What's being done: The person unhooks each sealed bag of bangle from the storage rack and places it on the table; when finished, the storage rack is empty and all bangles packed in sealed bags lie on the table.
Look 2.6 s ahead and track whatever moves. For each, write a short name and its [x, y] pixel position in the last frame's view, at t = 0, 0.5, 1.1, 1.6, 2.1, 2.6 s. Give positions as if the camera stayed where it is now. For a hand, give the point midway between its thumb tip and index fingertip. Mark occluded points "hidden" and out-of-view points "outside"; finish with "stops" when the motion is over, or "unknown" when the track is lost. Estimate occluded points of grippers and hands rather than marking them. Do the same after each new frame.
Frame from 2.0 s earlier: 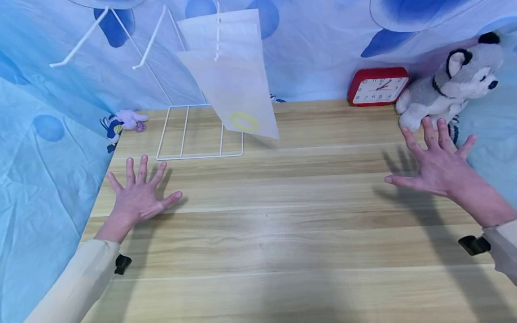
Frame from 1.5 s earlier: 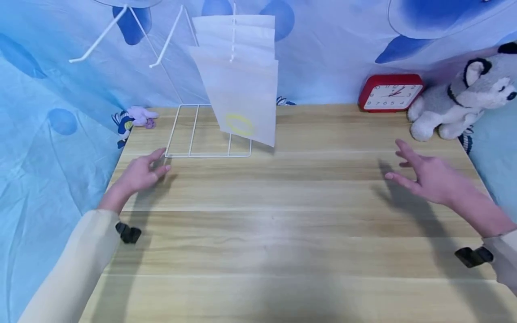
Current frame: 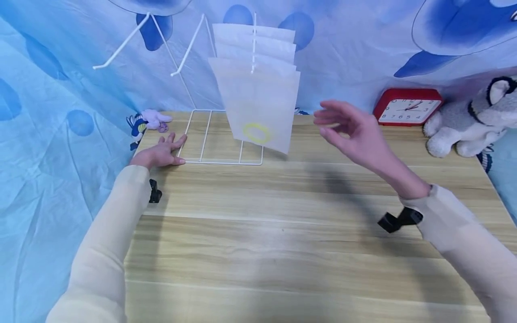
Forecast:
sealed bag with yellow bangle: [258, 104] [258, 104] [257, 105] [259, 104] [257, 108] [258, 115]
right hand: [317, 119] [297, 83] [280, 79] [267, 68] stops

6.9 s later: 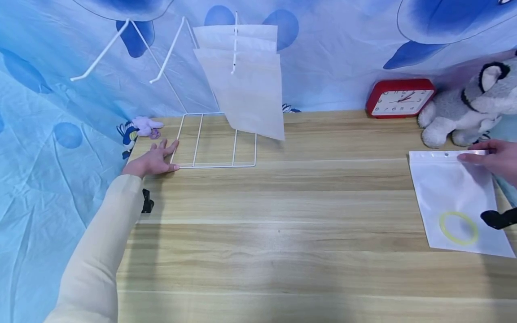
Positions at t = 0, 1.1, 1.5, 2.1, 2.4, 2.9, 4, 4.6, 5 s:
sealed bag with yellow bangle: [458, 202] [450, 197] [474, 218] stops
right hand: [469, 150] [470, 150] [457, 143] [357, 118] [319, 100] [279, 73] [244, 51] [239, 54] [239, 57]

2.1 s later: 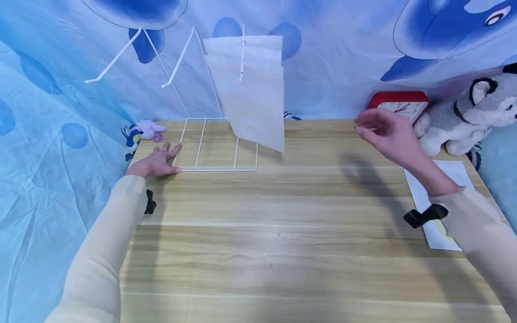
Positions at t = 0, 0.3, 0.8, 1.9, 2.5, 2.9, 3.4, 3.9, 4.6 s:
sealed bag with white bangle: [250, 103] [250, 103] [250, 103] [252, 103] [249, 103] [250, 106] [248, 117] [249, 118] [250, 124]
right hand: [357, 125] [321, 108] [284, 81] [252, 60] [246, 63] [247, 66] [247, 75] [248, 78] [253, 82]

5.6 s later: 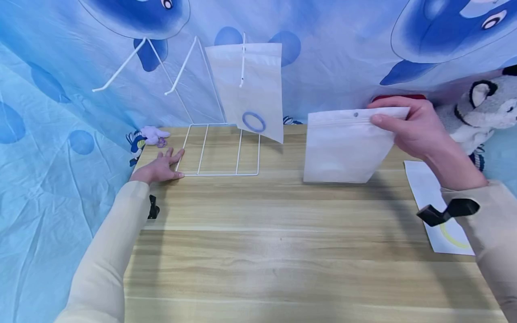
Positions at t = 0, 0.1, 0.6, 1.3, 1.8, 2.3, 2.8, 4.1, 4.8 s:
sealed bag with white bangle: [349, 146] [358, 149] [392, 172] [377, 161] [374, 165] [373, 167] [373, 168] [371, 169] [365, 172]
right hand: [368, 112] [378, 115] [418, 130] [389, 116] [379, 124] [381, 128] [378, 131] [373, 134] [330, 114]

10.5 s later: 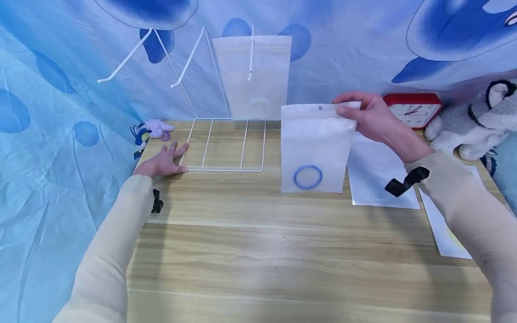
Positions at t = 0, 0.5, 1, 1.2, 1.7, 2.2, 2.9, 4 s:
right hand: [330, 105] [327, 105] [325, 108] [323, 110] [322, 112] [321, 116] [319, 118] unknown

